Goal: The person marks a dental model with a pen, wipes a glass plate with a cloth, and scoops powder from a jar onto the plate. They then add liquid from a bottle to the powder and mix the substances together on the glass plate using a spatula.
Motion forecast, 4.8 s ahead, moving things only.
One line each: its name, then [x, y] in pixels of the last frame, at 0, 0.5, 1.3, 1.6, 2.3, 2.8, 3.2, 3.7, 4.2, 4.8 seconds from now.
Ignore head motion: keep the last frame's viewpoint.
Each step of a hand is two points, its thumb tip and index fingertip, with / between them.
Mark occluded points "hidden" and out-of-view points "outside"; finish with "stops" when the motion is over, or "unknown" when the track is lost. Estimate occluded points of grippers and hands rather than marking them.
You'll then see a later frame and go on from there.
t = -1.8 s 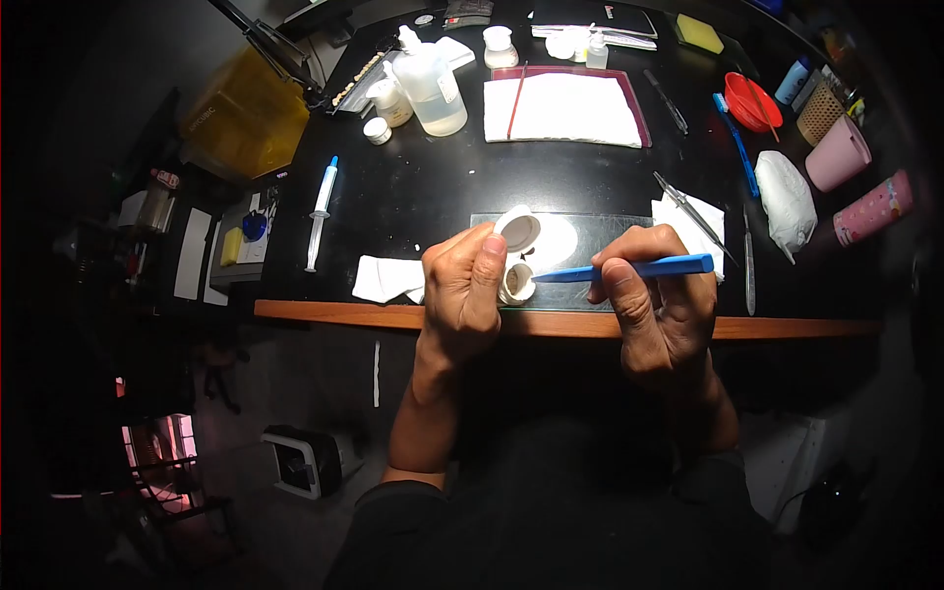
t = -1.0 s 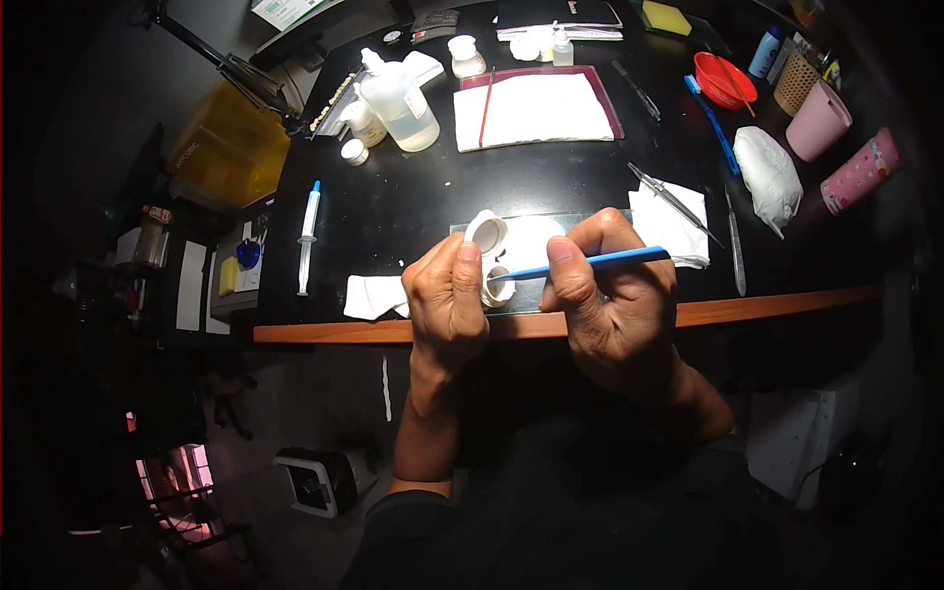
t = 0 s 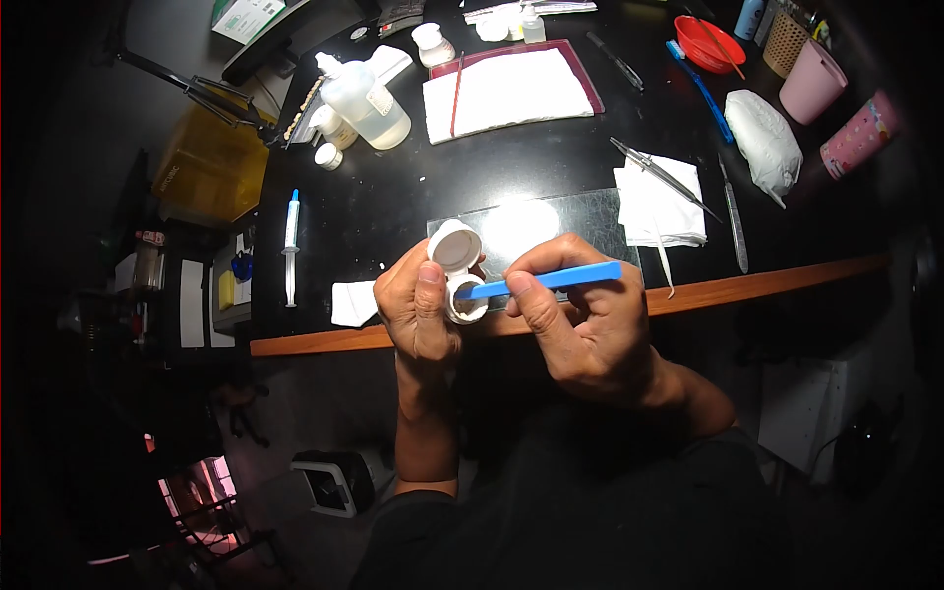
blue plastic spatula: [540, 282] [571, 261] [592, 301] [585, 314] [582, 321] [587, 306] [584, 313] [589, 311] [582, 308] [586, 303]
right hand: [512, 281]/[512, 285] [564, 251]/[559, 257] [582, 304]/[584, 295] [579, 323]/[577, 313] [581, 331]/[578, 320] [591, 328]/[588, 315] [590, 326]/[584, 321] [598, 328]/[589, 316] [603, 333]/[585, 313] [601, 320]/[591, 306]

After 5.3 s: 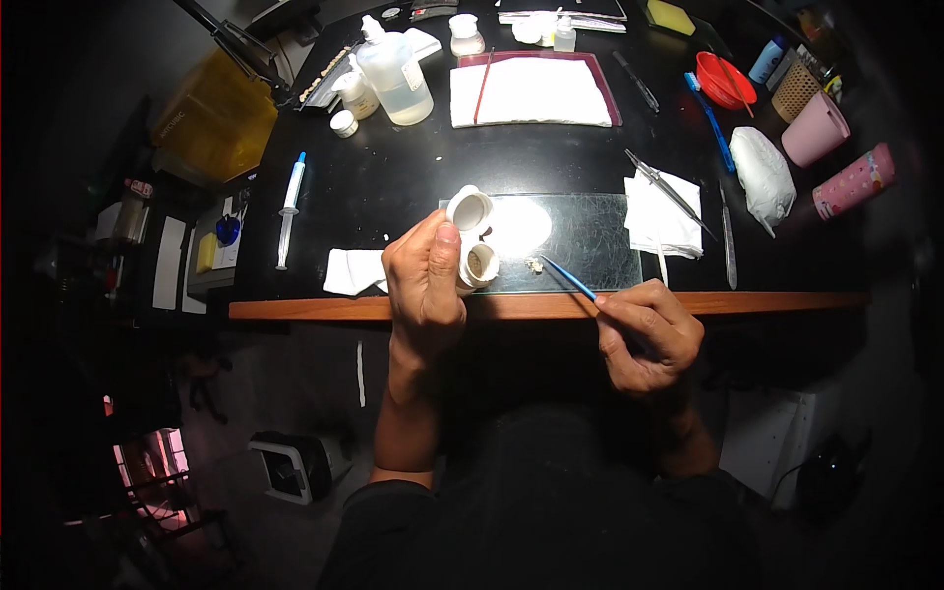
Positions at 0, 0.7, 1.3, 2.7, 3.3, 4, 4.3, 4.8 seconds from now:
small white flip-top powder jar: [476, 264] [468, 266] [469, 290] [462, 274] [453, 262] stops
blue plastic spatula: [593, 296] [617, 286] [554, 322] [573, 289] [613, 287] [586, 305] [591, 306] [601, 304]
left hand: [440, 224]/[474, 228] [430, 232]/[467, 217] [409, 262]/[475, 237] [381, 251]/[465, 225] [395, 229]/[451, 196] [402, 228]/[454, 199] [403, 229]/[454, 203] [393, 228]/[450, 197]
right hand: [603, 315]/[599, 301] [620, 297]/[618, 279] [553, 314]/[552, 311] [574, 277]/[577, 292] [621, 284]/[621, 289] [590, 320]/[598, 322] [593, 318]/[601, 320] [603, 313]/[612, 318]

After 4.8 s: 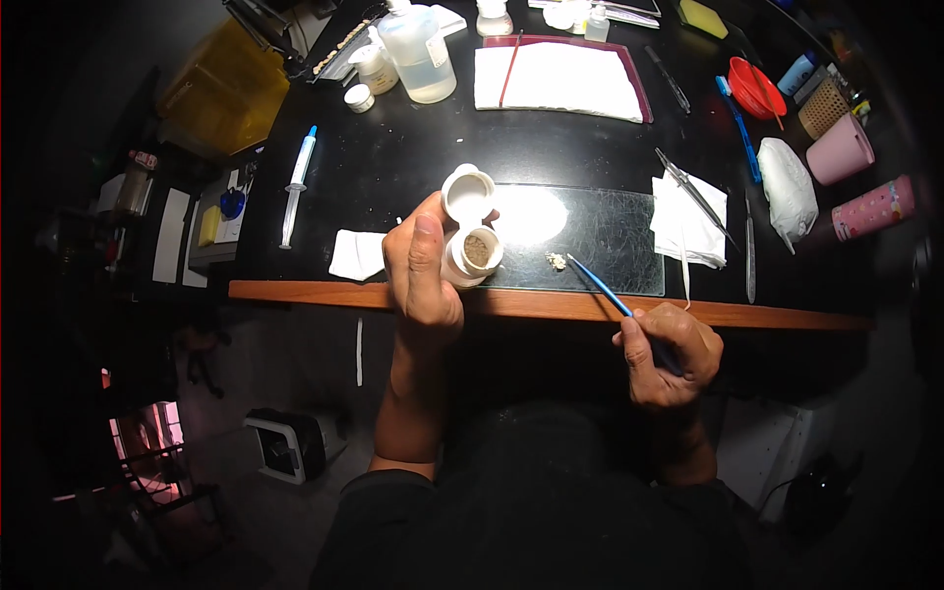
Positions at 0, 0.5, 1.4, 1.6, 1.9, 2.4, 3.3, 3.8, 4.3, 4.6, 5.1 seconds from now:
small white flip-top powder jar: [470, 254] [462, 218] [484, 135] stops
blue plastic spatula: [624, 310] [641, 303] [640, 303] [638, 302] [646, 305] stops
left hand: [411, 214]/[473, 184] [480, 223]/[441, 154] [505, 148]/[473, 117] [503, 163]/[463, 120] [494, 206]/[496, 195] [539, 262]/[545, 245] [546, 262]/[548, 245] [553, 250]/[552, 238] [518, 240]/[520, 232] [546, 264]/[549, 247] [550, 253]/[553, 247]
right hand: [625, 319]/[634, 325] [636, 307]/[645, 311] [642, 305]/[650, 309] [637, 307]/[647, 308] [655, 317]/[664, 308] [655, 323]/[669, 314] unknown

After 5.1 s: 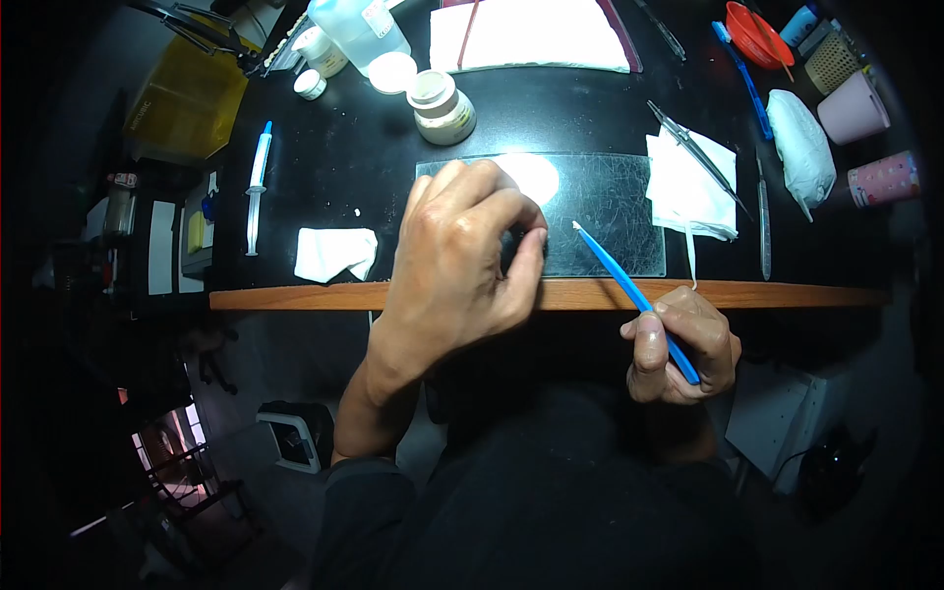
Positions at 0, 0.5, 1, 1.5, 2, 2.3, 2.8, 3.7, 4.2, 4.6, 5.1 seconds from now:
blue plastic spatula: [640, 299] [639, 301] [640, 300] [640, 302] [636, 297] [634, 297] [633, 298] [602, 304] [601, 307] [616, 300] [627, 296]
left hand: [524, 235]/[527, 228] [497, 230]/[497, 220] [532, 250]/[532, 239] [481, 218]/[481, 218] [347, 252]/[362, 234] [336, 256]/[349, 234] [333, 249]/[354, 214] [436, 328]/[438, 325] [401, 321]/[398, 308] [426, 395]/[440, 368] [461, 129]/[370, 84]
right hand: [645, 312]/[659, 311] [643, 312]/[658, 311] [643, 312]/[657, 311] [645, 313]/[656, 312] [645, 310]/[656, 308] [642, 309]/[653, 308] [643, 307]/[651, 310] [608, 309]/[617, 322] [609, 316]/[609, 326] [615, 309]/[625, 316] [631, 301]/[638, 307]

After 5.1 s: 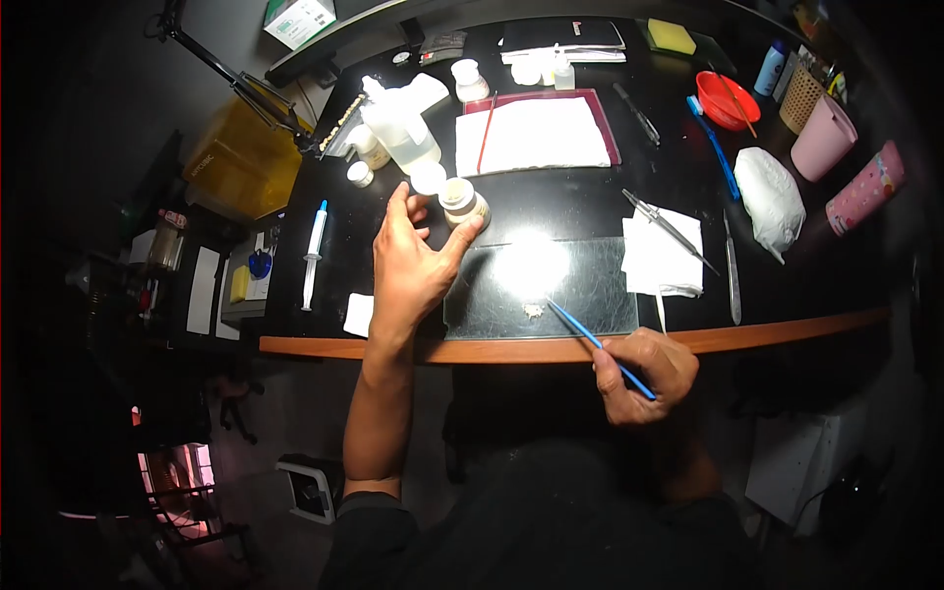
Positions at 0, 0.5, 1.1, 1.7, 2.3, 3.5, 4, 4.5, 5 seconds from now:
small white flip-top powder jar: [463, 205] [454, 233] [457, 303] [463, 304] [460, 304] [466, 303] [453, 298] [441, 291] [444, 289]
blue plastic spatula: [599, 345] [609, 343] [545, 354] [547, 335] [548, 323] [552, 326] [599, 328] [580, 350] [586, 352]
left hand: [478, 224]/[410, 183] [475, 244]/[410, 191] [494, 326]/[402, 271] [485, 324]/[428, 278] [484, 327]/[428, 279] [482, 322]/[431, 277] [475, 307]/[415, 265] [453, 293]/[414, 255] [448, 290]/[425, 253]
right hand: [603, 349]/[607, 352] [608, 349]/[615, 347] [545, 358]/[558, 349] [535, 326]/[544, 334] [549, 308]/[556, 322] [566, 312]/[563, 320] [603, 325]/[608, 330] [580, 365]/[584, 356] [583, 369]/[589, 361]

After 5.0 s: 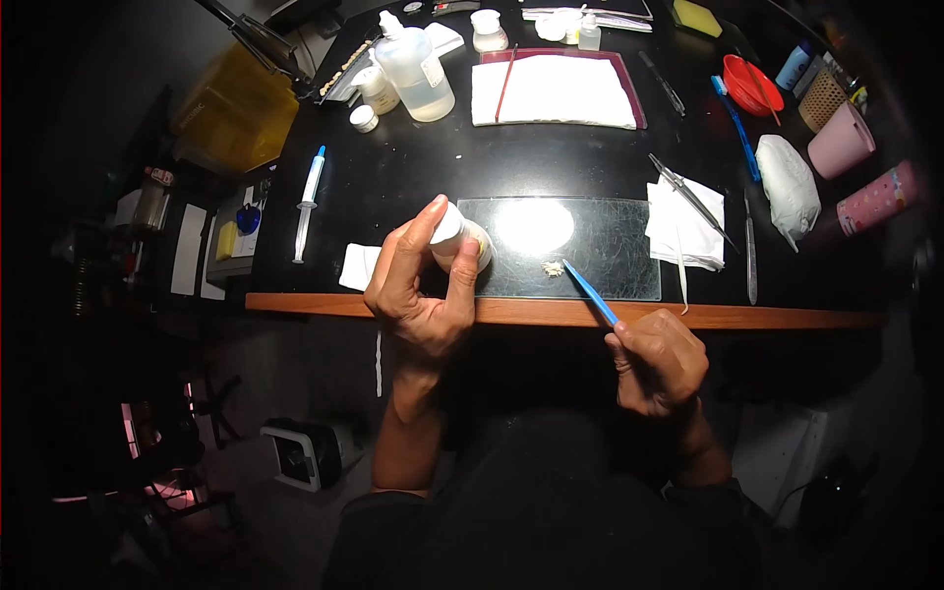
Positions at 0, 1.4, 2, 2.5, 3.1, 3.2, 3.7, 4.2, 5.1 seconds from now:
small white flip-top powder jar: [460, 239] [450, 235] [449, 229] [425, 247] [427, 252] [428, 253] [425, 253] [424, 255] [407, 259]
blue plastic spatula: [611, 317] [612, 313] [630, 300] [625, 305] [624, 297] [622, 300] [624, 299] [621, 307] [625, 296]
left hand: [464, 241]/[442, 197] [457, 237]/[427, 193] [457, 238]/[425, 184] [430, 265]/[418, 192] [431, 271]/[425, 201] [430, 271]/[424, 202] [430, 275]/[423, 203] [428, 277]/[424, 204] [405, 251]/[399, 193]
right hand: [605, 335]/[615, 327] [615, 320]/[621, 323] [638, 304]/[639, 302] [632, 307]/[633, 311] [629, 302]/[631, 302] [626, 304]/[629, 304] [631, 302]/[636, 305] [628, 310]/[633, 313] [632, 301]/[637, 301]

